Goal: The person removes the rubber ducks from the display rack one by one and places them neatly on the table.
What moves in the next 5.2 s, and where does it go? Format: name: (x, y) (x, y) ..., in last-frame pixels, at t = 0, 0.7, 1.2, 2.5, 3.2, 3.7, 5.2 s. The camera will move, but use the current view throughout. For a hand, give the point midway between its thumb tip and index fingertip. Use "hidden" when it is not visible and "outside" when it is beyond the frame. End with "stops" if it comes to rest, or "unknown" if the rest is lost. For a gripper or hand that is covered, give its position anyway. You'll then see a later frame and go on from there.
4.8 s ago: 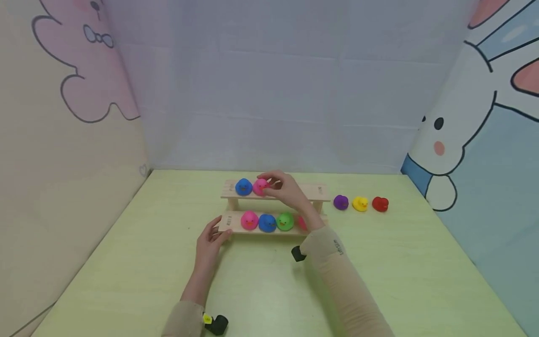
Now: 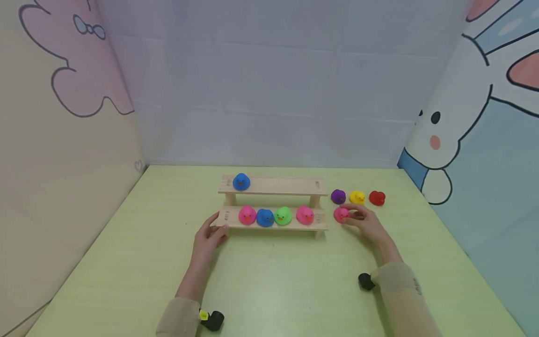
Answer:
right hand: (340, 211) (344, 213) (345, 213) (335, 179) (289, 163) (260, 160) (238, 182)

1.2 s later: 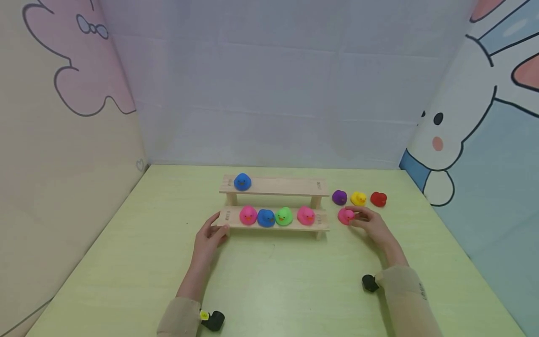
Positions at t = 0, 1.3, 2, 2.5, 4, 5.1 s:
right hand: (346, 214) (337, 179) (290, 164) (261, 161) (239, 182) (242, 180)

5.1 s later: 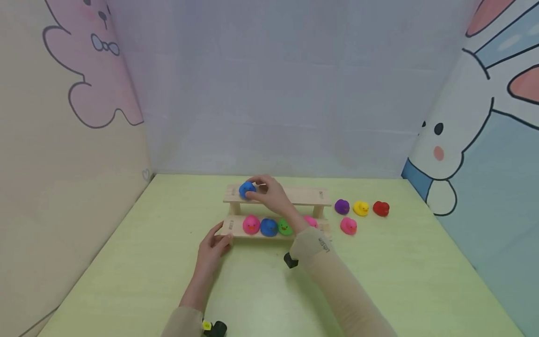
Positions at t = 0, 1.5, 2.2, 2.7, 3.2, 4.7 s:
blue rubber duck: (247, 191) (247, 188) (268, 204) (309, 219) (343, 218) (368, 226)
right hand: (245, 188) (245, 187) (267, 204) (309, 218) (342, 216) (368, 224)

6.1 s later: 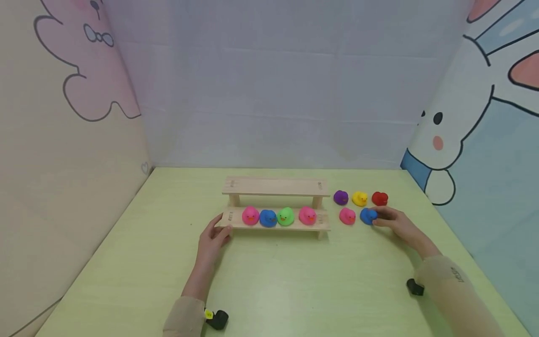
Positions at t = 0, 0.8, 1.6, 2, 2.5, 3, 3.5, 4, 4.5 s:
right hand: (369, 215) (369, 212) (357, 184) (339, 182) (320, 195) (309, 210) (307, 216) (308, 217) (314, 214)

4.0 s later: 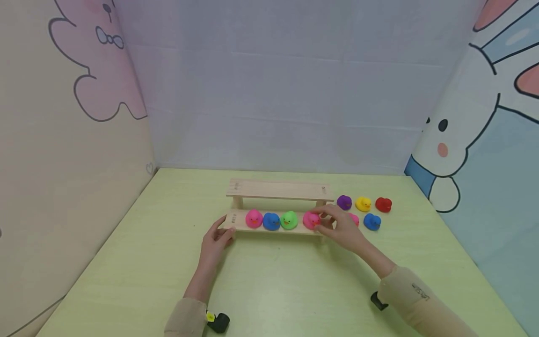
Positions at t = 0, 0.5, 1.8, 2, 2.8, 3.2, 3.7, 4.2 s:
pink rubber duck: (312, 220) (316, 219) (363, 208) (370, 208) (392, 212) (392, 218) stops
right hand: (312, 220) (317, 217) (365, 209) (372, 208) (394, 212) (394, 217) stops

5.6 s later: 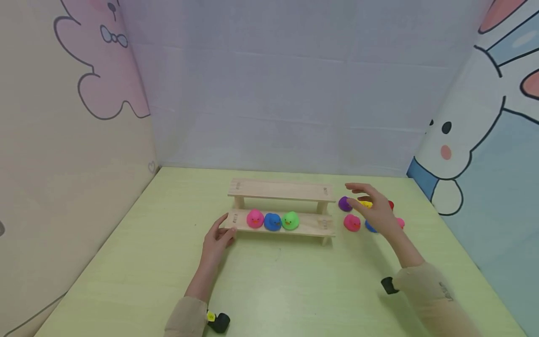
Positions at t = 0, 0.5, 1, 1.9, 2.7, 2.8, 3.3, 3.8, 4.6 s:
green rubber duck: (291, 221) (291, 221) (291, 221) (290, 221) (290, 222) (291, 221) (297, 229) (322, 234) (350, 241)
right hand: (346, 192) (313, 197) (295, 205) (286, 216) (285, 219) (286, 220) (295, 227) (321, 233) (352, 240)

